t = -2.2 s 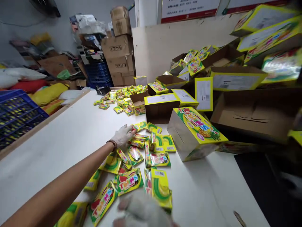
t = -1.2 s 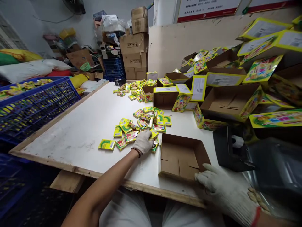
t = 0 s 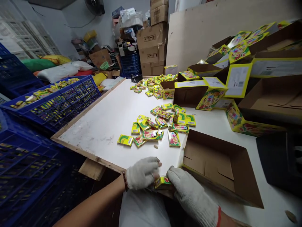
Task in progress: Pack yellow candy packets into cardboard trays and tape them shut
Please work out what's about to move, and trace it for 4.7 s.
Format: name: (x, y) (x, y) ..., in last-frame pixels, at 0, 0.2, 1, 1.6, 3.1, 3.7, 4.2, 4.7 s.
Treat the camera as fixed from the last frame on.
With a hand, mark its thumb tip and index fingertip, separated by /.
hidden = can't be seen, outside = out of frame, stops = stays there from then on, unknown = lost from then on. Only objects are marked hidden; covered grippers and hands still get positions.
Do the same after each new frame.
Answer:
yellow cardboard tray: (219, 167) (219, 167) (219, 167) (219, 167) (219, 167) (224, 177) (227, 175) (227, 175)
stack of yellow candy packets: (163, 182) (162, 178) (156, 173) (155, 168) (167, 163) (207, 179) (203, 179) (213, 179)
yellow candy packet: hidden hidden hidden hidden (157, 133) (157, 133) (159, 133) (220, 158)
left hand: (156, 171)/(162, 165) (147, 141)/(149, 132) (144, 145)/(145, 136) (130, 145)/(131, 133) (141, 138)/(151, 141) (189, 171)/(183, 160) (161, 139)/(164, 134) (203, 156)/(220, 136)
right hand: (173, 183)/(166, 180) (174, 178)/(164, 172) (168, 182)/(159, 169) (161, 181)/(154, 159) (166, 176)/(164, 148) (199, 178)/(199, 180) (188, 167)/(196, 178) (220, 149)/(216, 148)

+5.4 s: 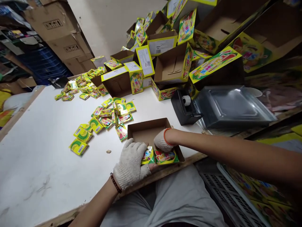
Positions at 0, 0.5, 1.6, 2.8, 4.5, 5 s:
stack of yellow candy packets: hidden hidden (124, 120) (128, 122) (124, 118) (141, 140)
left hand: (157, 166)/(148, 151) (145, 158)/(140, 138) (119, 125)/(119, 127) (110, 118)/(115, 117) unknown
right hand: (153, 151)/(154, 150) (167, 157)/(160, 154) (127, 120)/(128, 117) (127, 124)/(122, 118) (124, 125)/(118, 112) (130, 144)/(135, 148)

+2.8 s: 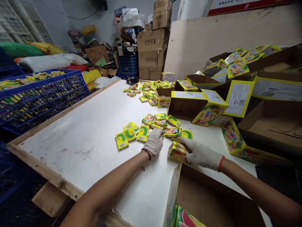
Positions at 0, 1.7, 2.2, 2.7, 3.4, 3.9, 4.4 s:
yellow cardboard tray: (215, 202) (215, 202) outside outside outside stops
stack of yellow candy packets: (178, 152) (181, 148) (198, 199) (188, 204) (192, 205) stops
yellow candy packet: hidden (155, 136) (155, 136) (155, 136) (192, 149) (231, 217) (210, 222)
right hand: (180, 155)/(174, 143) (180, 158)/(177, 137) (194, 202)/(187, 204) (178, 186)/(175, 191) (208, 162)/(196, 158) (239, 216)/(237, 216) (205, 222)/(200, 209)

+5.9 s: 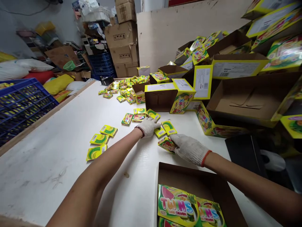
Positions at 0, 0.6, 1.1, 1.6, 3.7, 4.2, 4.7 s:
yellow cardboard tray: (198, 199) (198, 199) (198, 199) (198, 199) (198, 199) (198, 224) outside
stack of yellow candy packets: (168, 145) (168, 147) (159, 141) (154, 138) hidden (179, 183) (173, 182)
left hand: (154, 131)/(160, 128) (162, 142)/(160, 137) (142, 121)/(140, 120) (132, 119)/(128, 115) outside/(194, 212) outside/(192, 224) outside/(193, 224)
right hand: (175, 147)/(171, 143) (174, 144)/(167, 142) (166, 140)/(161, 140) (155, 142)/(154, 133) unknown

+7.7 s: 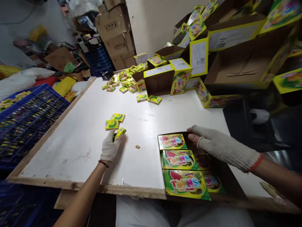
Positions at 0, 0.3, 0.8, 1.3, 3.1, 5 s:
yellow candy packet: (119, 134) (175, 143) (203, 142) (190, 145) hidden hidden
left hand: (122, 134)/(119, 130) (176, 127)/(180, 137) (194, 167)/(186, 141) (184, 172)/(182, 148) (119, 128)/(118, 123) (116, 126)/(119, 121)
right hand: (186, 135)/(183, 135) (189, 131)/(177, 124) (216, 134)/(207, 133) (201, 144)/(195, 142) (195, 140)/(192, 132) (195, 164)/(194, 164)

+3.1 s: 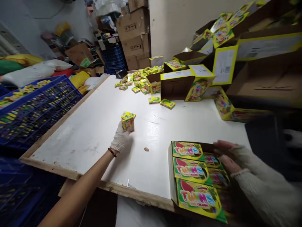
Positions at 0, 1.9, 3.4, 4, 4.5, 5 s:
yellow candy packet: (168, 104) (168, 104) (168, 104) (166, 114) (210, 135) hidden
left hand: (130, 127)/(129, 121) (126, 124)/(129, 119) (168, 113)/(170, 107) (165, 119)/(166, 112) (228, 136)/(219, 136) (194, 166)/(191, 145)
right hand: (217, 153)/(212, 143) (211, 180)/(209, 179) unknown

